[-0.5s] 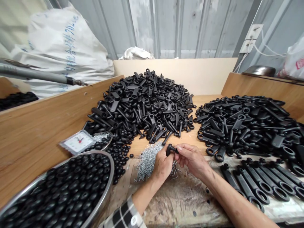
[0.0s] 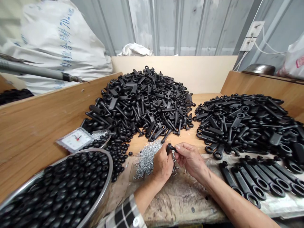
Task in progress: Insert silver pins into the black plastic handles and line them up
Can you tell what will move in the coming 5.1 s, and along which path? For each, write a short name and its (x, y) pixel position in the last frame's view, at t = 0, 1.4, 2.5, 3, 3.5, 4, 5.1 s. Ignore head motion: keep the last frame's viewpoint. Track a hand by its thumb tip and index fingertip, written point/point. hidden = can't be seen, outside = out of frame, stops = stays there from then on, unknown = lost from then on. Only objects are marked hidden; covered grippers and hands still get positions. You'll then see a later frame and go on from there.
black plastic handle with ring end: (170, 149) (174, 156) (220, 177) (213, 175) (224, 176) (227, 175) (232, 184)
right hand: (177, 146)/(177, 153) (175, 172)/(179, 161) (230, 193)/(223, 189) (217, 186)/(217, 189) (225, 186)/(228, 188) (229, 182)/(232, 187) (188, 131)/(189, 133)

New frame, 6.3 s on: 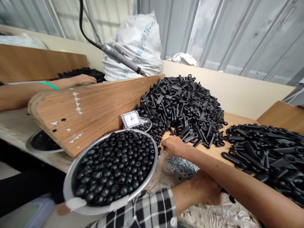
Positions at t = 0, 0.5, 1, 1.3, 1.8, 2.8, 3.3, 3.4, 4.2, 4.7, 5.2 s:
black plastic handle with ring end: (226, 193) (203, 151) (208, 156) (208, 157) (212, 166) (265, 194) outside outside outside outside hidden
black plastic handle with ring end: (281, 221) (281, 221) (281, 221) (281, 221) (281, 221) (281, 221) (281, 221) (281, 221) (291, 227) (284, 227) outside
small black plastic ball: hidden (221, 159) (230, 162) (229, 163) (230, 164) hidden hidden hidden hidden hidden hidden
left hand: (225, 191)/(238, 178) (210, 156)/(208, 155) (215, 163)/(212, 164) (213, 163)/(211, 164) (220, 162)/(217, 166) (215, 148)/(221, 158) unknown
right hand: (167, 146)/(165, 147) (221, 162)/(217, 158) (236, 163)/(227, 161) (235, 162)/(226, 164) (236, 162)/(227, 162) (279, 214)/(255, 209) outside outside outside outside outside

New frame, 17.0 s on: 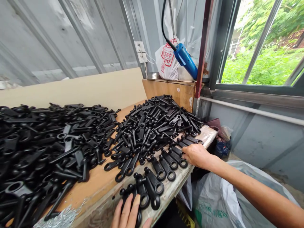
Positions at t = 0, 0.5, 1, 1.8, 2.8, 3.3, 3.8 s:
black plastic handle with ring end: hidden hidden hidden hidden hidden (175, 132) (148, 166)
right hand: (184, 156)/(187, 155) (176, 173)/(179, 172) (157, 214)/(154, 208) (150, 200)/(150, 196) (178, 142)/(178, 141) (175, 134)/(175, 135) (150, 175)/(154, 176)

